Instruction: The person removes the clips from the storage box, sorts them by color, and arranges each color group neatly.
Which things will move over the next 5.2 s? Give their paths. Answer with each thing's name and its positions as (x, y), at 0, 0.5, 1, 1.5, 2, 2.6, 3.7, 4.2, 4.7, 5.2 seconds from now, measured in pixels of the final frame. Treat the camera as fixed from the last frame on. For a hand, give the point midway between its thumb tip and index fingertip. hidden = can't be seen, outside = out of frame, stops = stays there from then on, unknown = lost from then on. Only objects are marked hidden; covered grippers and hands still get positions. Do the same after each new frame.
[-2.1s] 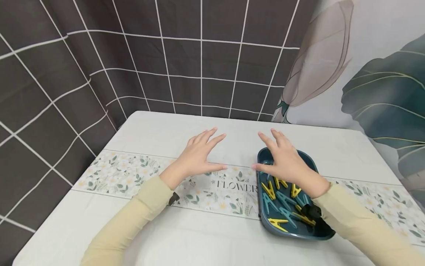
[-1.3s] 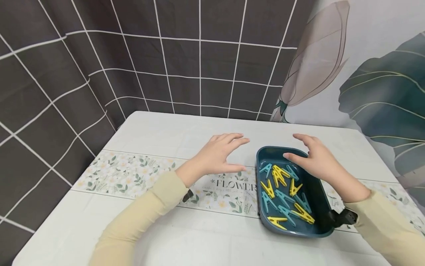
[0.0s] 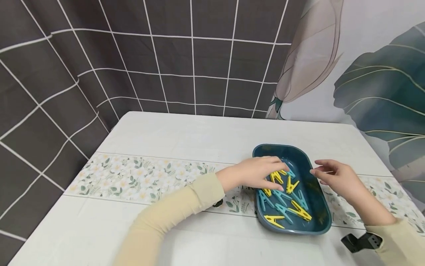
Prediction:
light blue clothespin: (282, 197) (282, 197) (282, 197) (285, 196) (286, 195) (289, 189) (273, 150) (255, 146) (243, 157) (240, 168)
left hand: (290, 181) (289, 191) (291, 199) (287, 198) (291, 197) (294, 192) (276, 146) (257, 141) (246, 155) (242, 165)
right hand: (318, 167) (318, 173) (319, 179) stops

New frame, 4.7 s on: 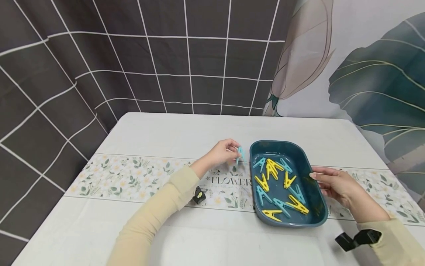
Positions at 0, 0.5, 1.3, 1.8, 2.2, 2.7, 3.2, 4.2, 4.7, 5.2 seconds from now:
light blue clothespin: (240, 154) (237, 165) stops
light blue clothespin: (281, 205) (281, 205) (281, 205) (281, 205) (281, 205) (281, 205) (283, 206) (290, 199) (291, 193) (289, 182)
left hand: (243, 152) (240, 162) (254, 151) (281, 170) (288, 193) (285, 206) (284, 207) (292, 201) (295, 192) (294, 179)

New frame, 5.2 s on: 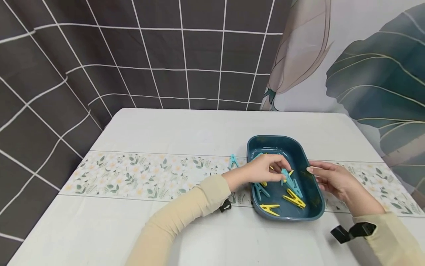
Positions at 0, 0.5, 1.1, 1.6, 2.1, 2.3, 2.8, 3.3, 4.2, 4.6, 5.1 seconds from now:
light blue clothespin: (287, 177) (280, 165) (255, 155) (233, 154) (223, 158) stops
left hand: (291, 175) (285, 162) (260, 149) (239, 147) (228, 151) (226, 153) (224, 154) (223, 155) (246, 151) (266, 169) (276, 185)

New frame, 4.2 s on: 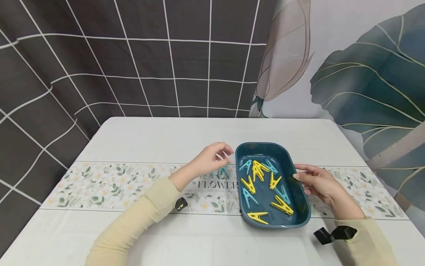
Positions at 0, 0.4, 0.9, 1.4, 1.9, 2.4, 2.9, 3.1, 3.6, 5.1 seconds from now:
light blue clothespin: (248, 197) (248, 197) (248, 197) (248, 197) (249, 201) (251, 201) (262, 195) (265, 192) (261, 186) (226, 160)
left hand: (234, 158) (254, 174) (264, 191) (262, 202) (258, 198) (256, 200) (268, 195) (271, 191) (269, 188) (233, 163)

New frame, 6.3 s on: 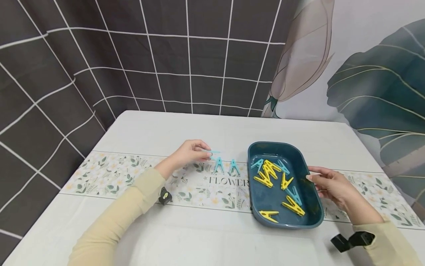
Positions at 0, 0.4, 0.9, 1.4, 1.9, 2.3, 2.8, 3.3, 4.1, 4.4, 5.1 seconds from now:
light blue clothespin: (212, 153) (207, 155) (204, 161) stops
left hand: (212, 153) (207, 150) (207, 155) (212, 159) (212, 156) (214, 150) (229, 147) (255, 164) (288, 198) (292, 201) (297, 208)

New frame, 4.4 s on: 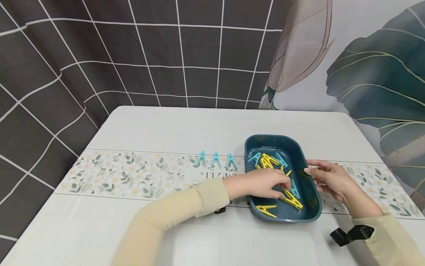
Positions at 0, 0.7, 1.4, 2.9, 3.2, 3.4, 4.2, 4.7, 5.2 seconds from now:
yellow clothespin: (292, 199) (294, 202) (292, 204) (289, 189) (285, 192) (280, 189) (244, 171) (231, 182) (230, 187)
left hand: (290, 196) (296, 203) (296, 203) (295, 190) (293, 191) (288, 187) (251, 168) (237, 180) (234, 185)

